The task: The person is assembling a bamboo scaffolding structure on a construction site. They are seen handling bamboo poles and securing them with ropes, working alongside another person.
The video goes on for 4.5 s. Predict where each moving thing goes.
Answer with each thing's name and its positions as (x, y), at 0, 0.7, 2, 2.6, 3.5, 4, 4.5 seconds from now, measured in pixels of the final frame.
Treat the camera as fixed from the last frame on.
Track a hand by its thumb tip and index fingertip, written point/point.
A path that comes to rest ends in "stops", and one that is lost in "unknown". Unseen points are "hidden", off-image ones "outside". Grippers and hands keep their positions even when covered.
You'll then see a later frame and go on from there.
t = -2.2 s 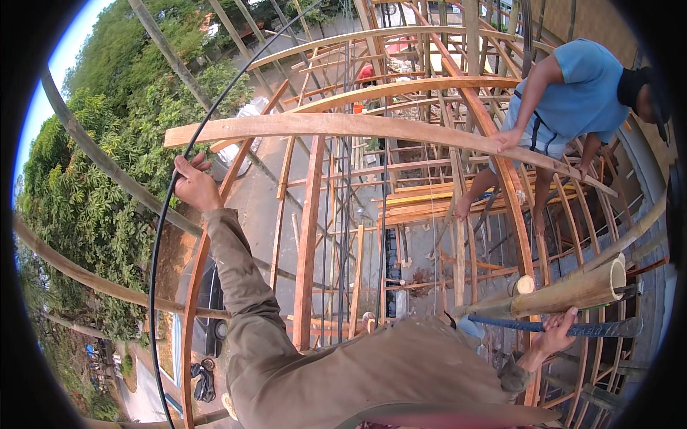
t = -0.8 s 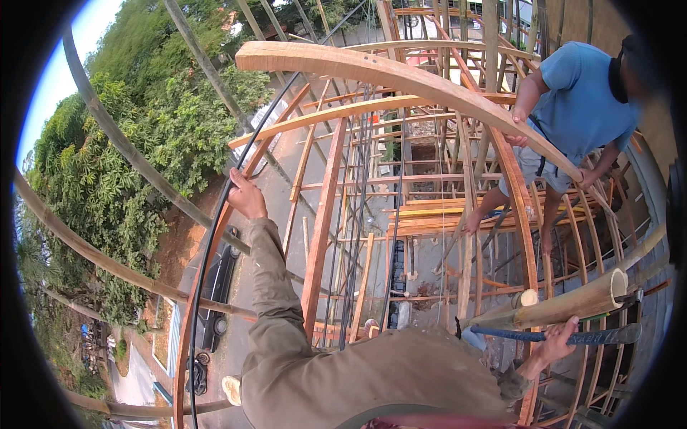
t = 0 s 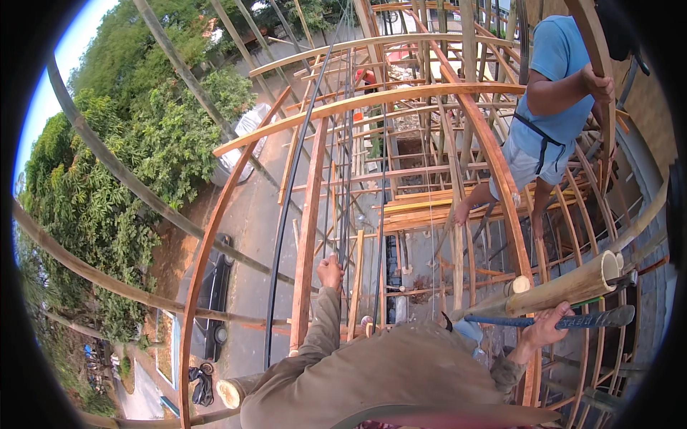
hammer with blue wrapped handle: (539, 322) (495, 295) (413, 270) (383, 248) (382, 245) (381, 228) (378, 223)
bunch of thin black cables: (347, 241) (347, 241) (347, 241) (347, 241) (347, 241) outside outside
left hand: (333, 252)/(336, 260) (363, 347)/(363, 355) (390, 372)/(395, 379) (387, 376)/(397, 380) (393, 387)/(408, 385) outside/(349, 427) outside
right hand: (568, 304)/(556, 314) (489, 279)/(487, 290) (391, 276)/(405, 287) (368, 270)/(383, 277) (372, 270)/(386, 277) (369, 255)/(376, 260) (366, 243)/(370, 246)

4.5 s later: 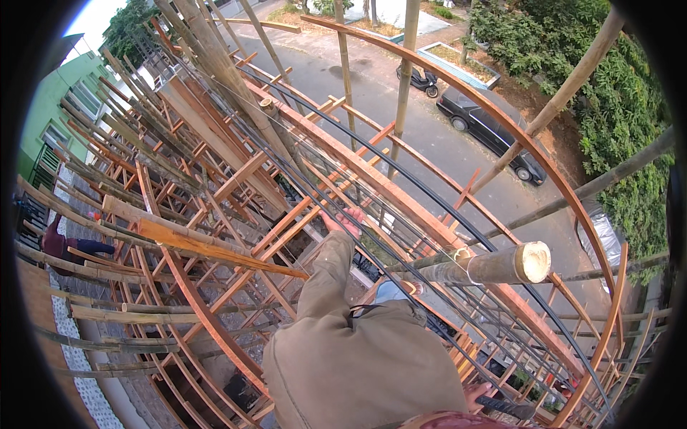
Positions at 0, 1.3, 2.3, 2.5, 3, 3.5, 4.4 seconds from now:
hammer with blue wrapped handle: (498, 404) (502, 390) (502, 382) (503, 376) (529, 379) outside outside
bunch of thin black cables: (343, 221) (335, 201) (345, 221) (340, 221) (330, 221) (371, 233) (382, 257)
left hand: (316, 212)/(345, 210) (309, 187)/(336, 193) (331, 206)/(344, 212) (326, 204)/(340, 214) (322, 203)/(335, 212) (376, 229)/(371, 210) (394, 285)/(391, 263)
right hand: (495, 385)/(489, 384) (498, 374)/(486, 378) (498, 365)/(486, 369) (496, 362)/(486, 365) (490, 368)/(480, 367) (483, 422)/(476, 417) outside

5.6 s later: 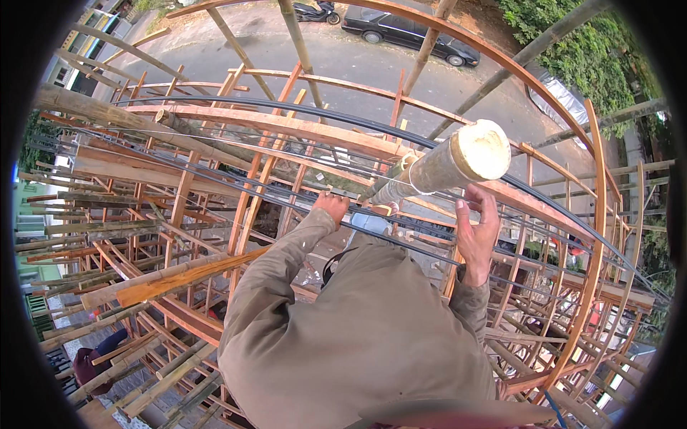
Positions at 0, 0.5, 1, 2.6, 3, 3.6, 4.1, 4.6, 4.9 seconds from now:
bunch of thin black cables: (333, 209) (306, 208) (306, 208) (306, 208) (306, 208) (306, 208) (250, 192) (224, 193) (191, 198)
left hand: (336, 225)/(342, 205) (391, 217)/(389, 203) (396, 189)/(393, 186) (385, 185)/(368, 174) (383, 180)/(367, 165) (225, 174)/(215, 189) (242, 189)/(276, 171) (232, 188)/(249, 182) (208, 181)/(222, 178)
right hand: (463, 203)/(469, 190) (436, 198)/(436, 193) (441, 191)/(436, 195) (432, 192)/(457, 153) (428, 186)/(453, 150) (434, 183)/(460, 148) (438, 182)/(463, 148) (437, 179)/(456, 148) (431, 177)/(449, 147)

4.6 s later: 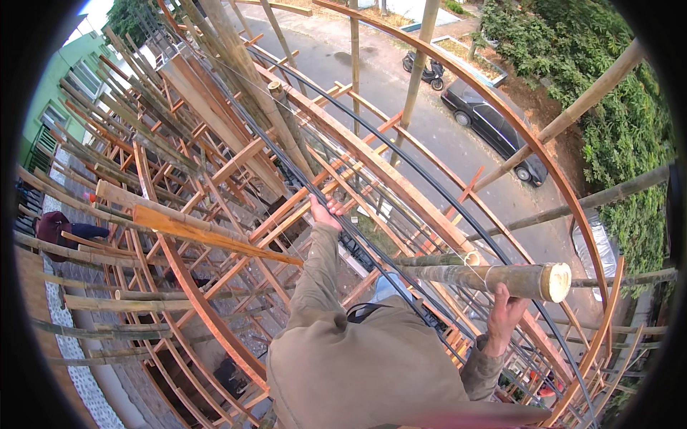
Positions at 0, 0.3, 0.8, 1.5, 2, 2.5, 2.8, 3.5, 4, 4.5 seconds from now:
bunch of thin black cables: (323, 201) (322, 197) (340, 186) (334, 187) (335, 202) (499, 334) (499, 334) (499, 334) (505, 393) (518, 399)
left hand: (308, 193)/(327, 198) (301, 176)/(319, 184) (316, 154)/(336, 158) (311, 169)/(333, 171) (309, 186)/(332, 190) (333, 166)/(320, 169) (434, 170)/(420, 127) (536, 301)/(552, 223) (541, 301)/(558, 235) (546, 303)/(560, 241)
right hand: (499, 285)/(521, 267) (496, 282)/(518, 264) (496, 279)/(515, 264) (499, 281)/(516, 265) (498, 282)/(517, 265) (485, 280)/(516, 262) (486, 283)/(525, 262) (470, 378)/(469, 384) (480, 367)/(474, 363) (497, 369)/(487, 363)

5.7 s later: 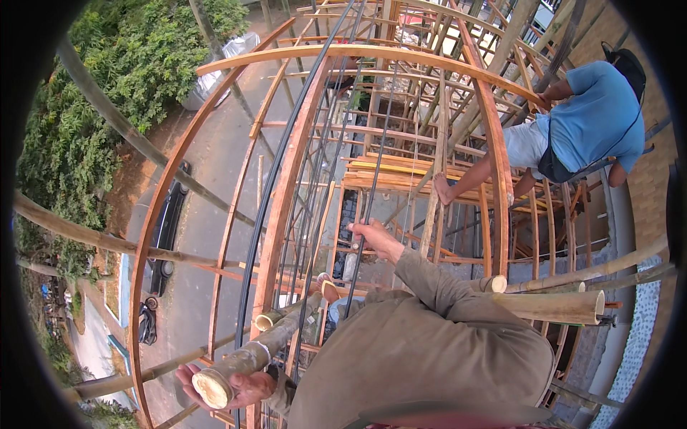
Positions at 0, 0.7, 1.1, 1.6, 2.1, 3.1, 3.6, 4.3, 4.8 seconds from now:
bunch of thin black cables: (363, 234) (363, 235) (362, 237) (365, 225) (365, 225) (365, 225) (365, 225) (365, 225) (367, 207)
left hand: (230, 377)/(181, 384) (233, 380)/(185, 385) (237, 383)/(186, 388) (254, 357)/(194, 378) (238, 350)/(188, 375) (241, 375)/(193, 387) (237, 378)/(189, 383) stops
right hand: (352, 225)/(358, 228) (354, 227)/(357, 229) (355, 229)/(356, 229) (357, 169)/(358, 150) (356, 221)/(360, 214) (385, 220)/(383, 230) (398, 282)/(405, 280) (383, 215)/(383, 219) (363, 192)/(360, 199)

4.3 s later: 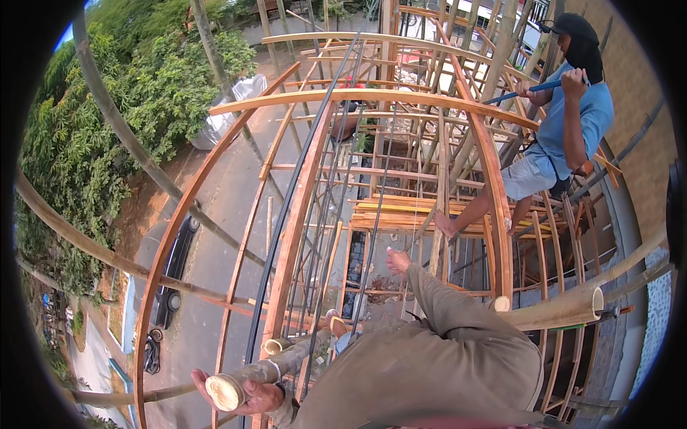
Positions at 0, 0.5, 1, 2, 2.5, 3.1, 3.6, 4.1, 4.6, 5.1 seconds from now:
left hand: (245, 381)/(196, 385) (243, 381)/(196, 383) (240, 383)/(194, 382) (238, 381)/(193, 380) (239, 385)/(193, 383) (247, 385)/(194, 387) (239, 374)/(194, 382) (232, 373)/(192, 376) stops
right hand: (387, 248)/(388, 253) (367, 227)/(365, 233) (380, 265)/(385, 265) (423, 184)/(434, 173) (404, 313)/(408, 303) (397, 301)/(401, 295) stops

